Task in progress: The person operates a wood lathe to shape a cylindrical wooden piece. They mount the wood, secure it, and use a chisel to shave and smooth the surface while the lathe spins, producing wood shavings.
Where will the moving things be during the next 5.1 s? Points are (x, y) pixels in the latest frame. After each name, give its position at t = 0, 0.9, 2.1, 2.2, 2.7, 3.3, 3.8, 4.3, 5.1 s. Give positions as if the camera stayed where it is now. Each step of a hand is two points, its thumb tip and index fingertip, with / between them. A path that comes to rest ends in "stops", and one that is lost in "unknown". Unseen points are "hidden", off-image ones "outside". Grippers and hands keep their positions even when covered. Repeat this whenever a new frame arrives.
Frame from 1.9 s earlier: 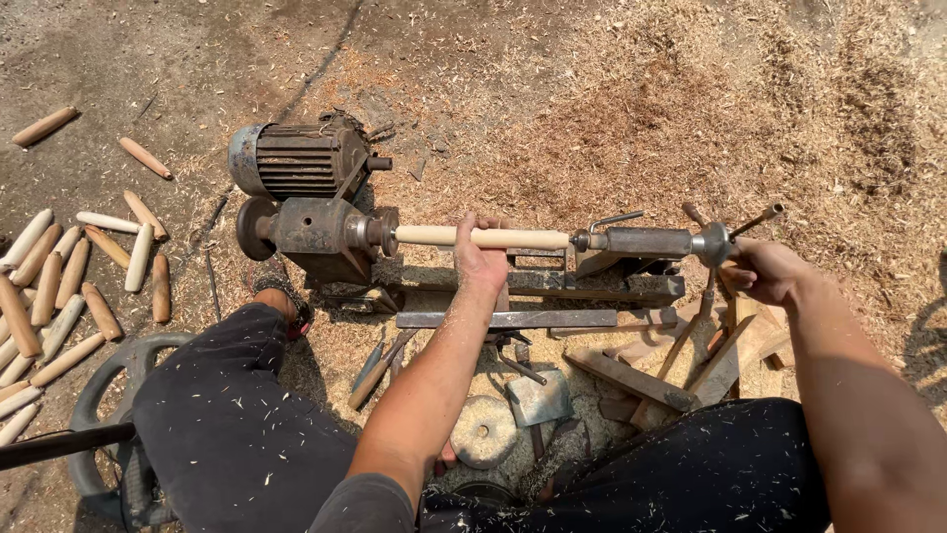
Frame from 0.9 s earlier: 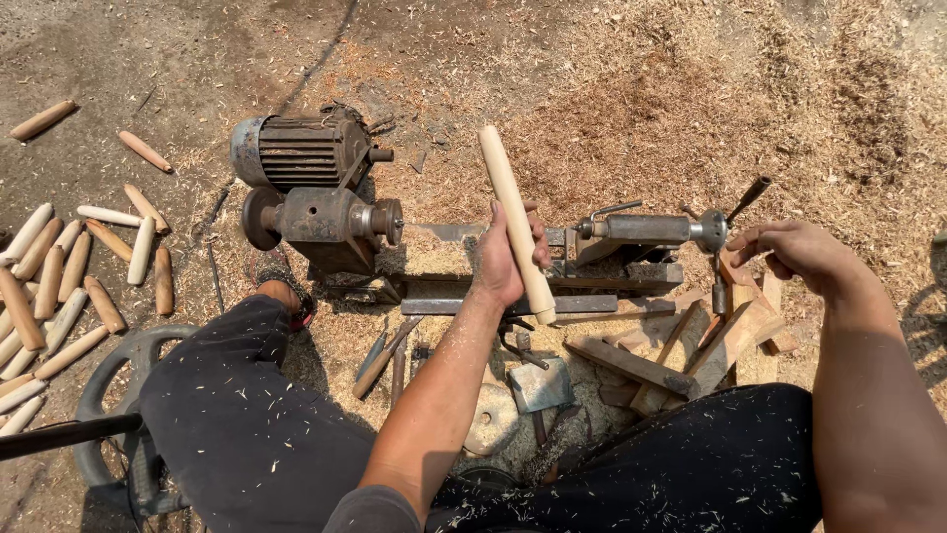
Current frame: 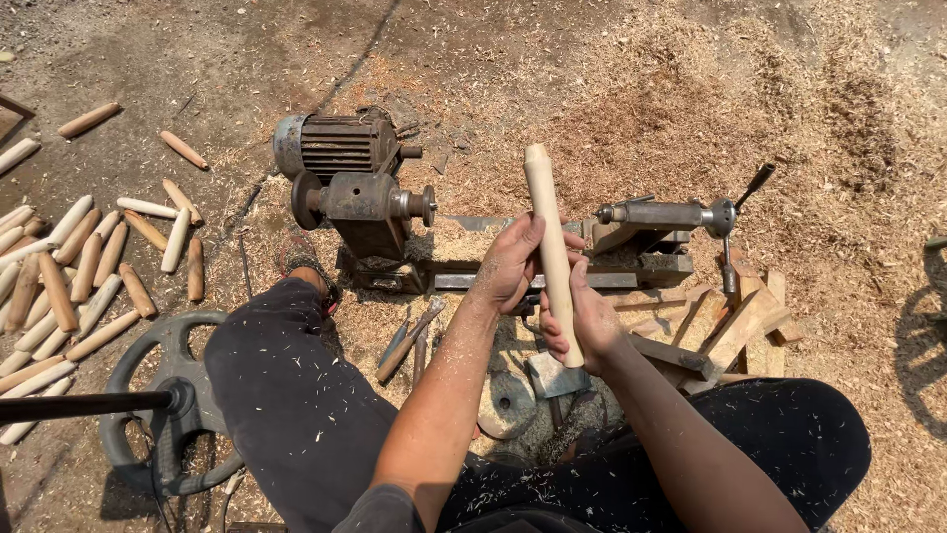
smooth pale turned wooden dowel: (553, 255) (440, 225) (235, 233) stops
square wooden blank: (669, 354) (669, 354) (700, 307) (721, 266) (529, 212) (529, 215) (518, 216) (508, 217) (508, 219)
left hand: (536, 215)/(561, 215) (430, 210)/(434, 220) (568, 236)/(564, 271) (632, 284)/(622, 307) (526, 199)/(526, 193) (515, 206)/(502, 209) (523, 211)/(498, 235) (514, 209)/(494, 229) (512, 210)/(491, 232)
right hand: (584, 262)/(545, 305) (532, 290)/(526, 310) (751, 346)/(764, 329) (771, 316)/(792, 301) (805, 160)/(787, 166) (770, 202)/(763, 200) (737, 232)/(731, 249) (732, 229)/(723, 244) (735, 231)/(722, 243)

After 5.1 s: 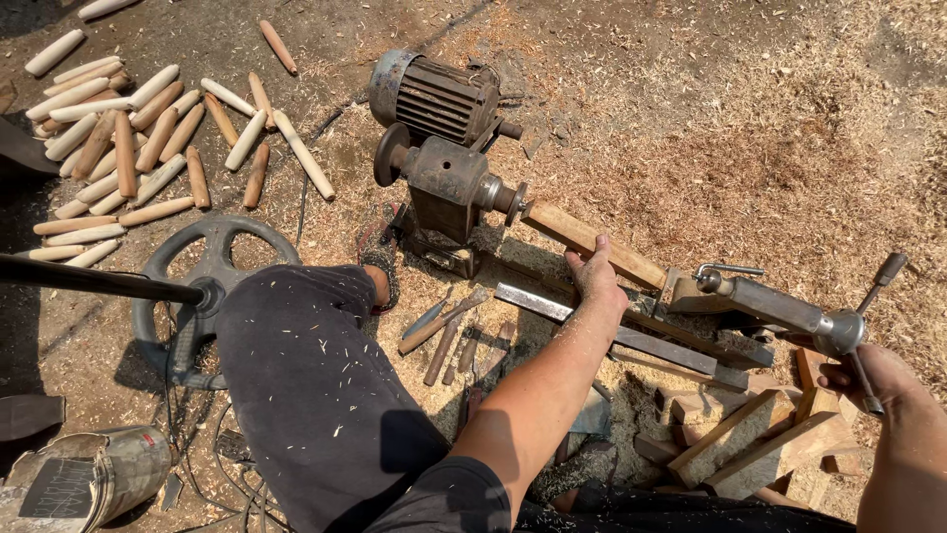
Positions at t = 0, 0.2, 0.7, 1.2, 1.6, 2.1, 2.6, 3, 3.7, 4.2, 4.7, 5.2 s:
square wooden blank: (595, 246) (592, 246) (598, 244) (615, 253) (609, 256) (605, 253) (606, 255) (609, 252) (608, 251) (623, 252) (625, 249) (623, 241)
spoked metal tailstock handwheel: (840, 332) (839, 328) (836, 331) (842, 340) (837, 345) (875, 352) (861, 346) (869, 345) (852, 338) (863, 341) (860, 346) (850, 343)
left hand: (601, 236)/(567, 247) (599, 238)/(565, 250) (599, 233)/(562, 251) (602, 244)/(584, 242) (600, 243)/(576, 242) (592, 245)/(552, 256) (592, 242)/(570, 243) (596, 245)/(557, 254) (594, 240)/(570, 242) (605, 242)/(596, 242) (615, 238)/(605, 240) (817, 337)/(819, 297)
right hand: (842, 339)/(819, 345) (837, 335)/(815, 341) (857, 338)/(841, 344) (833, 347)/(809, 352) (834, 365)/(811, 368) (928, 339)/(881, 331) (916, 327)/(861, 326) (940, 327)/(873, 321) (879, 318)/(840, 319) (885, 313)/(840, 309) (877, 317)/(842, 312) outside/(927, 286)

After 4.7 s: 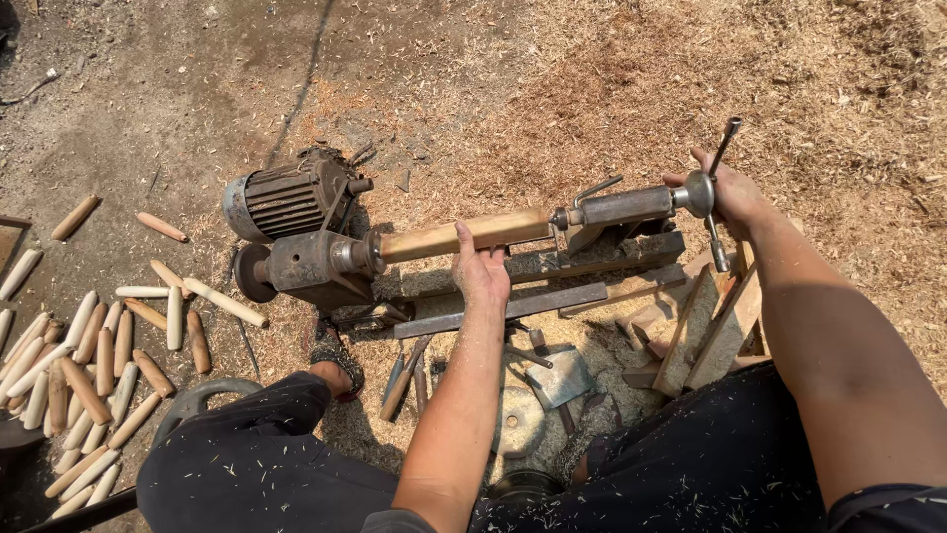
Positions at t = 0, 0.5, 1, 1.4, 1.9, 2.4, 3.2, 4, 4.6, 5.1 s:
spoked metal tailstock handwheel: (698, 194) (679, 201) (680, 185) (692, 198) (695, 187) (698, 196) (712, 197) (712, 202) (724, 215) (709, 209)
left hand: (459, 228)/(468, 229) (651, 211)/(630, 179) (648, 211)/(633, 172) (648, 198)/(648, 185) (650, 200)/(649, 191) (652, 195)/(648, 182) (665, 202)/(660, 191) (667, 200)/(660, 188) (675, 207)/(670, 193) (665, 205)/(660, 197)
right hand: (702, 159)/(685, 168) (751, 117)/(717, 112) (708, 210)/(692, 203) (657, 99)/(669, 119) (734, 197)/(752, 201) (686, 197)/(670, 222) (709, 222)/(695, 245) (714, 218)/(707, 251) (673, 114)/(686, 126) (738, 233)/(733, 244)

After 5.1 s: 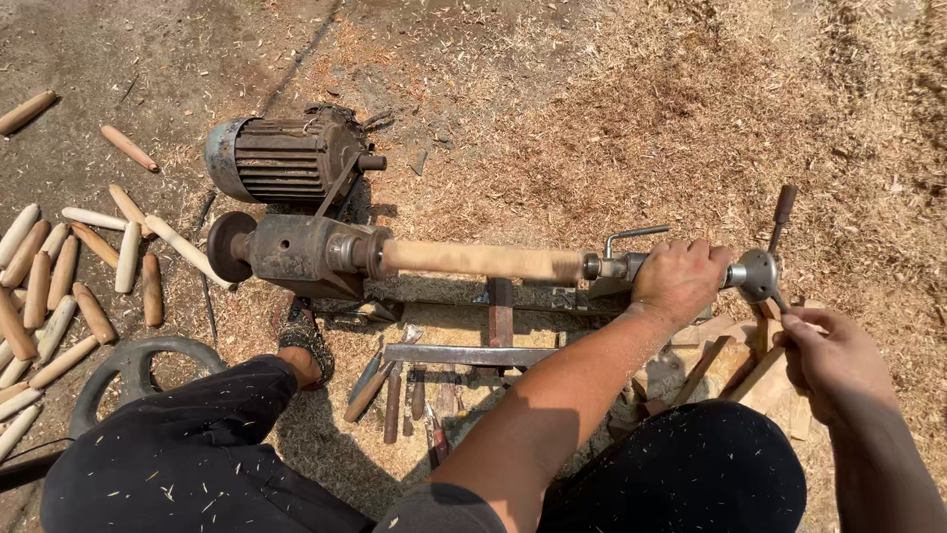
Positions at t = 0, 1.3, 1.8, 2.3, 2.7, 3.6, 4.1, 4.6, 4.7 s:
spoked metal tailstock handwheel: (756, 274) (763, 272) (768, 271) (779, 273) (767, 283) (760, 278) (774, 273) (769, 254) (755, 289)
left hand: (710, 259)/(705, 248) (716, 260)/(712, 249) (722, 268)/(720, 253) (723, 267)/(725, 252) (719, 276)/(716, 265) (716, 282)/(720, 241) (726, 285)/(723, 257) (722, 300)/(718, 256) (710, 306)/(726, 267)
right hand: (782, 311)/(772, 318) (807, 155)/(819, 148) (752, 222)/(738, 240) (834, 254)/(850, 243) (696, 200)/(706, 204) (820, 229)/(829, 225) (703, 197)/(706, 222) (754, 277)/(735, 283) (770, 311)/(775, 320)

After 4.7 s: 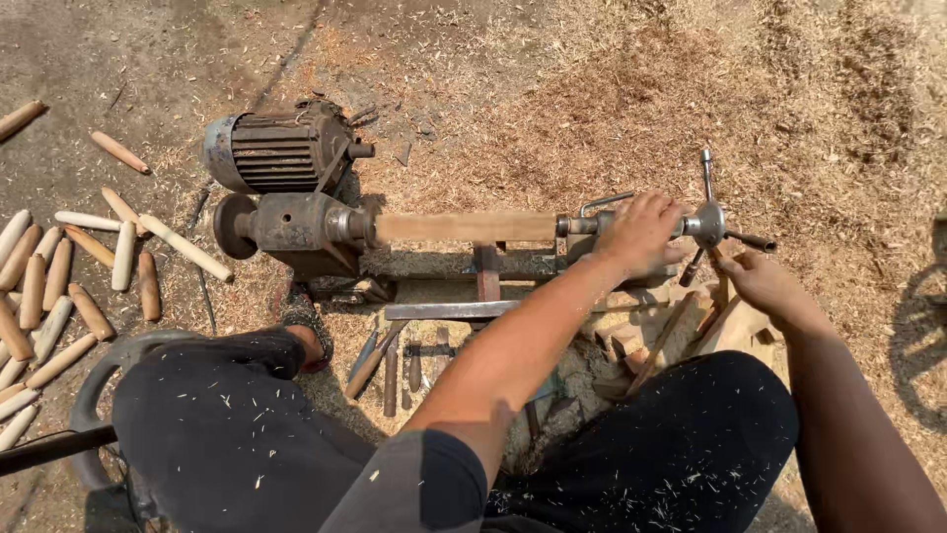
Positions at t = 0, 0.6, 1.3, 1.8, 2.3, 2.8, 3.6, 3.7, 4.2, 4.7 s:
long steel tool rest bar: (488, 309) (497, 285) (500, 247) (493, 240) (478, 258) stops
bent metal locking lever: hidden (470, 380) (471, 330) (487, 294) (477, 285) (480, 311) stops
wide flat chisel with wooden handle: (374, 360) (374, 360) (374, 360) (374, 360) (374, 360) (374, 360) (382, 343) (395, 345) (403, 388) (373, 358)
left hand: (672, 240)/(684, 202) (495, 294)/(484, 299) (498, 263)/(487, 268) (494, 259)/(484, 263) (463, 267)/(448, 264) (449, 369)/(446, 384) (402, 343)/(400, 349) (420, 341)/(416, 350) (403, 307)/(407, 334) (410, 276)/(433, 297)
right hand: (723, 248)/(728, 258) (514, 329)/(527, 325) (509, 298)/(528, 300) (509, 292)/(525, 292) (512, 297)/(525, 302) (509, 349)/(525, 345) (485, 338)/(504, 338) (464, 323)/(481, 335) (420, 316)/(411, 335) (419, 289)/(412, 305)

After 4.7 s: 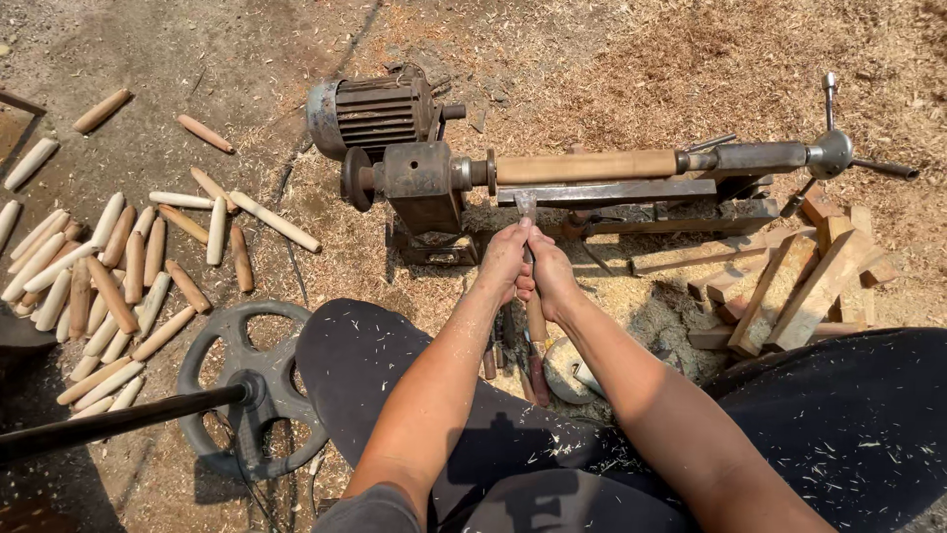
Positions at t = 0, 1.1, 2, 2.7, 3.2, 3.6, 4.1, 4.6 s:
wide flat chisel with wooden handle: (531, 266) (520, 255) (534, 258) (564, 259) (596, 261) (625, 262) (661, 260) (659, 260)
left hand: (521, 223)/(541, 244) (517, 210)/(532, 235) (537, 219)/(543, 238) (558, 213)/(570, 240) (580, 217)/(594, 238) (606, 213)/(614, 233) (638, 216)/(649, 234) (637, 208)/(651, 233)
right hand: (532, 233)/(525, 249) (523, 224)/(510, 245) (524, 252)/(519, 252) (568, 234)/(551, 242) (598, 235)/(585, 248) (621, 234)/(610, 246) (654, 231)/(639, 243) (646, 236)/(630, 253)

